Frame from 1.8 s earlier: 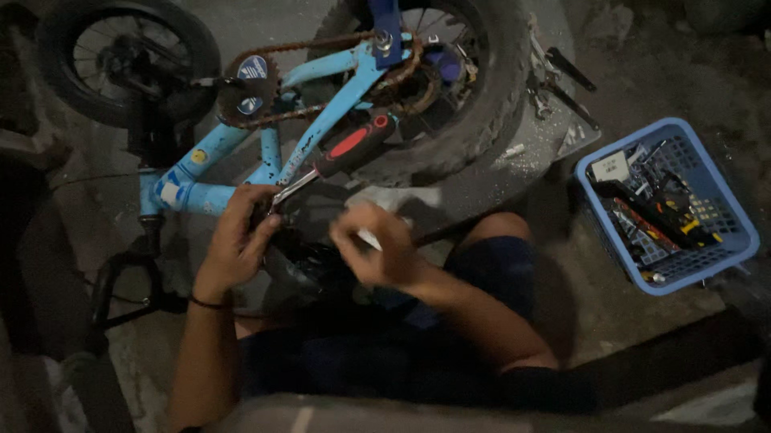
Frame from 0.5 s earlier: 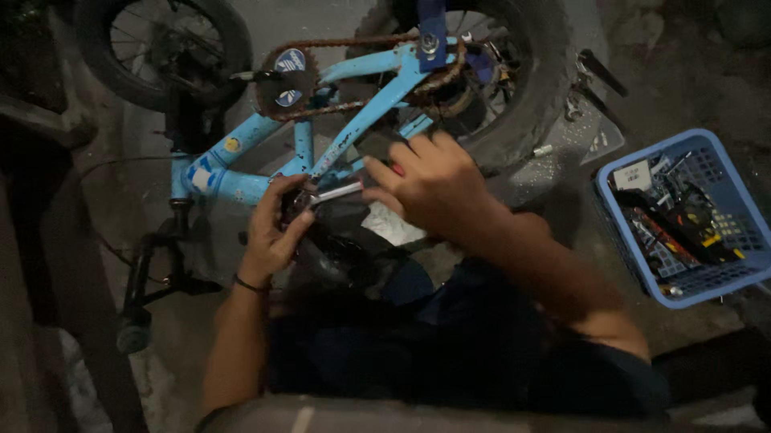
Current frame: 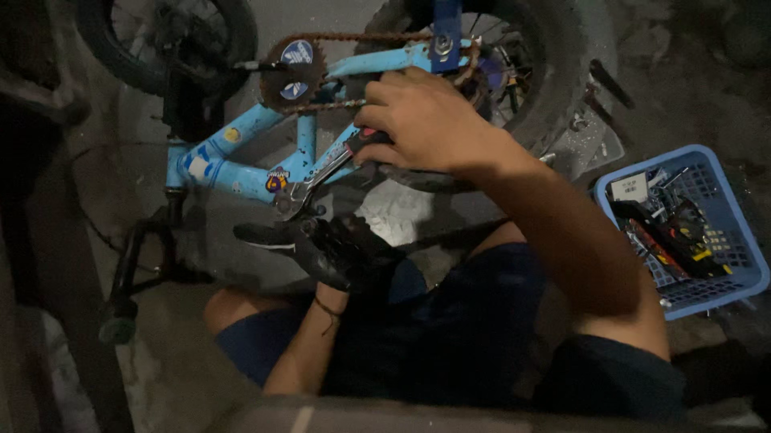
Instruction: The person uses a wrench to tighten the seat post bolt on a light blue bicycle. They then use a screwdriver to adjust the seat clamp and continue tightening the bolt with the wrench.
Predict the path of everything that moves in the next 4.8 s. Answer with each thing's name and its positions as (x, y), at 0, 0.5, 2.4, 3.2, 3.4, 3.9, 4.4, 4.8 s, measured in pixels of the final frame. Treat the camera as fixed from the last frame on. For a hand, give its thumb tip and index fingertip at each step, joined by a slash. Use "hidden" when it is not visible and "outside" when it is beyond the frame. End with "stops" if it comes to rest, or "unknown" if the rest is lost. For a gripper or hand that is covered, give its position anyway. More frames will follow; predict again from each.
ratchet wrench with red and black handle: (347, 150) (344, 150) (289, 161) (274, 154) (274, 159) (290, 156) (323, 160) (313, 161)
left hand: (329, 225)/(335, 217) (349, 223)/(351, 223) (245, 225)/(221, 206) (241, 220)/(217, 207) (233, 217)/(209, 202) (247, 223)/(225, 213) (276, 223)/(250, 207) (265, 226)/(240, 211)
right hand: (364, 164)/(367, 127) (357, 165)/(357, 127) (606, 277)/(610, 275) (574, 152)/(582, 146) (567, 149)/(576, 142) (477, 127)/(491, 102) (494, 117)/(504, 92) (576, 104)/(581, 99)

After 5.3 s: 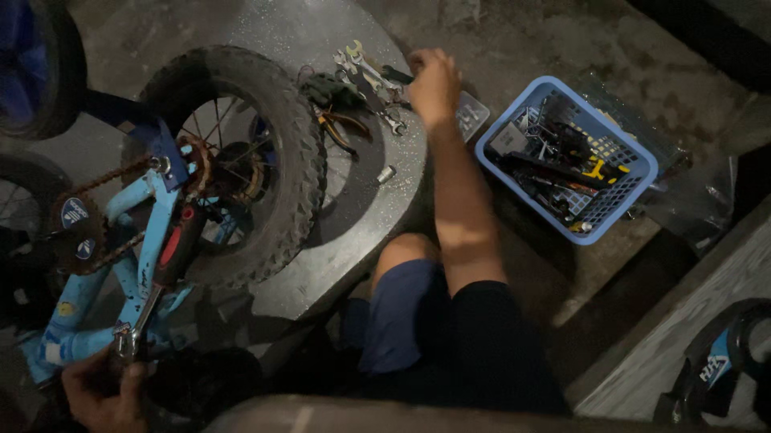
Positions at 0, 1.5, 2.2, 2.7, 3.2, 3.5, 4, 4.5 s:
light blue child's bicycle: (135, 229) (135, 229) (135, 229) (135, 229) (113, 197) (108, 191) (115, 180) (115, 180)
ratchet wrench with red and black handle: (164, 277) (161, 283) (160, 282) (158, 280) (136, 227) (133, 241) (136, 232) (136, 232)
left hand: (139, 361)/(110, 363) (136, 365)/(107, 370) (135, 364)/(105, 364) (138, 356)/(104, 355) (126, 321)/(100, 322) (133, 307)/(86, 295) (163, 318)/(69, 297) (287, 309)/(241, 281)
right hand: (419, 69)/(412, 59) (385, 92)/(385, 86) (379, 63)/(379, 58) (336, 256)/(357, 177) (234, 134)/(261, 65) (125, 286)/(98, 229) (127, 305)/(106, 232) (418, 49)/(427, 3)

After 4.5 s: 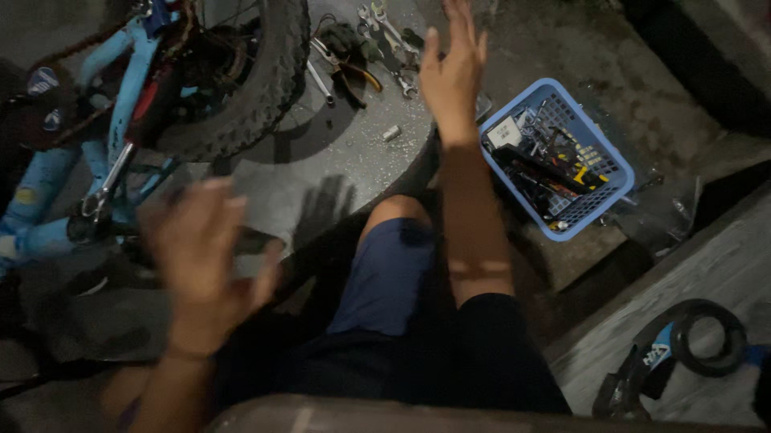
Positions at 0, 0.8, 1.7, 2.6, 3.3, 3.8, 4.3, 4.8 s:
pale gold open-end wrench: (393, 30) (393, 30) (393, 30) (393, 30) (393, 30) (393, 30) (382, 21) (380, 42)
long dark steel wrench: (394, 70) (387, 77) (403, 98) (372, 159) stops
left hand: (273, 244)/(237, 199) (400, 129)/(390, 94) (398, 135)/(385, 84) (364, 126)/(364, 80) (361, 120)/(362, 83) (363, 121)/(364, 84) (364, 122)/(363, 87) (366, 140)/(351, 103)
right hand: (431, 30)/outside (396, 105)/(406, 87) (433, 122)/(432, 129) (385, 120)/(376, 104) (401, 65)/(402, 45) (383, 76)/(379, 63) (382, 58)/(388, 54) (406, 66)/(412, 57)

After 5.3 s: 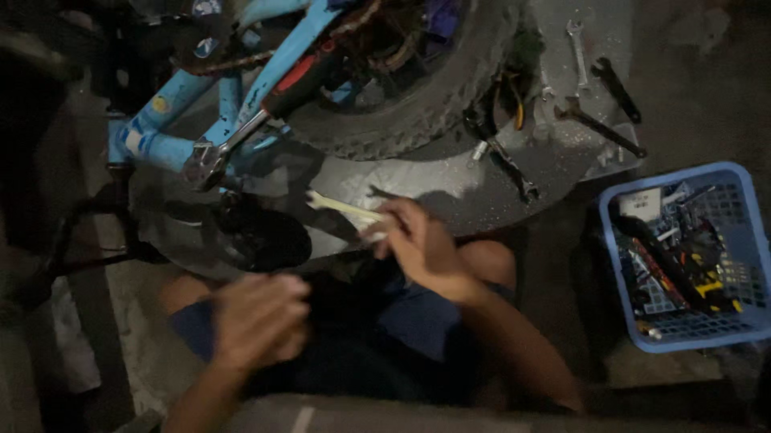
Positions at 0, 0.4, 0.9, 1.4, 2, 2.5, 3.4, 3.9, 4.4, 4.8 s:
pale gold open-end wrench: (347, 209) (292, 207) (291, 208) (294, 207) (406, 180) (487, 162) stops
silver open-end wrench: (579, 57) (579, 57) (579, 57) (579, 57) (579, 57) (579, 57) (579, 57) (579, 57) (610, 33) (634, 68)
left hand: (297, 312)/(300, 295) (163, 237)/(177, 180) (171, 235)/(184, 175) (180, 238)/(192, 181) (379, 283)/(386, 268) (502, 184)/(510, 149) (504, 181)/(511, 148) (502, 180)/(509, 147) (502, 179)/(509, 146) (484, 189)/(490, 162)
right hand: (384, 220)/(378, 214) (308, 216)/(308, 209) (307, 217)/(306, 209) (308, 213)/(306, 206) (459, 164)/(460, 160) (535, 148)/(543, 141) (555, 126)/(569, 113) (591, 93)/(600, 81) (607, 62)/(621, 55) (593, 93)/(613, 98)

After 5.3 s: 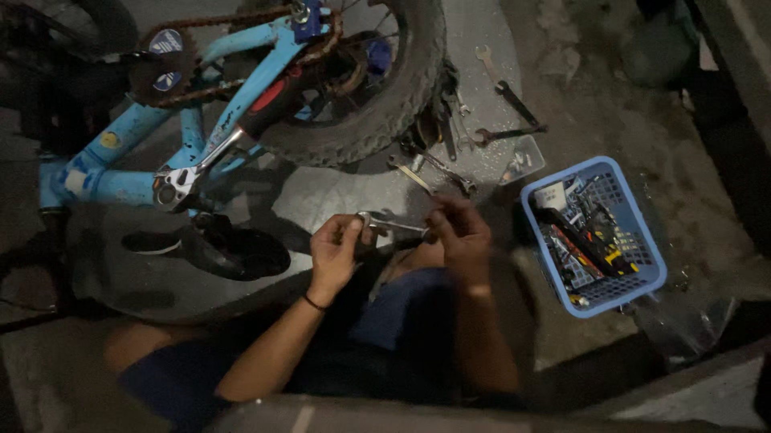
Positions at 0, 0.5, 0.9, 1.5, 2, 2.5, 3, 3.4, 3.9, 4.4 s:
silver open-end wrench: (395, 225) (366, 226) (262, 229) (229, 230) (224, 230) (223, 234) (253, 205) (255, 222) (252, 230) (240, 241)
left hand: (358, 223)/(364, 223) (347, 238)/(344, 221) (286, 340)/(287, 319) (137, 257)/(150, 194) (131, 247)/(126, 180) (135, 242)/(136, 189) (119, 244)/(113, 192) (221, 284)/(139, 252) (149, 275)/(126, 236) (143, 252)/(147, 195)
right hand: (434, 215)/(435, 200) (387, 235)/(376, 228) (279, 234)/(272, 224) (242, 236)/(234, 228) (235, 222)/(229, 219) (239, 239)/(233, 231) (269, 202)/(258, 194) (263, 221)/(253, 211) (273, 232)/(263, 223) (254, 246)/(243, 232)

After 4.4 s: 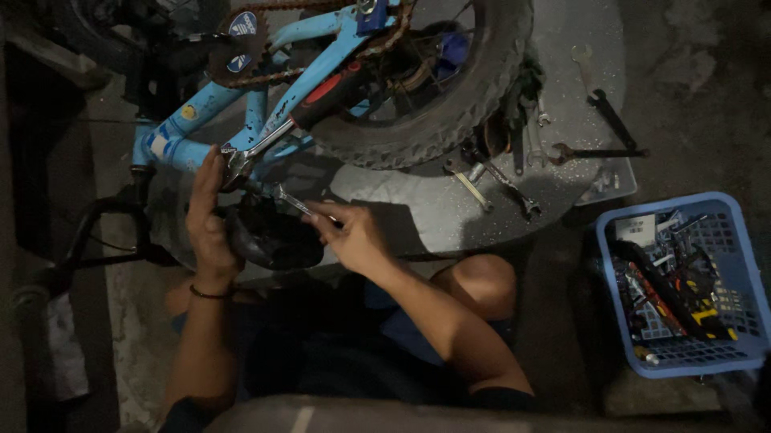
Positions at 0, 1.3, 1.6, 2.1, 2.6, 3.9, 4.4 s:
light blue child's bicycle: (279, 72) (277, 79) (273, 117) (267, 135) (269, 134) (254, 140) (249, 145)
ratchet wrench with red and black handle: (299, 118) (297, 125) (297, 168) (307, 184) (300, 185) (302, 190) (316, 202)
silver open-end wrench: (301, 206) (292, 197) (291, 217) (300, 220) hidden (263, 245) (262, 250)
left hand: (210, 220)/(220, 155) (236, 182)/(226, 166) (273, 200)/(265, 193) (260, 198)/(272, 201) (255, 196)/(271, 200) (266, 253)/(244, 202) (270, 252)/(234, 189)
right hand: (313, 218)/(306, 200) (300, 199)/(302, 203) (295, 220)/(306, 229) (306, 222)/(310, 226) (307, 205)/(318, 207) (318, 199)/(313, 170) (333, 200)/(321, 182)

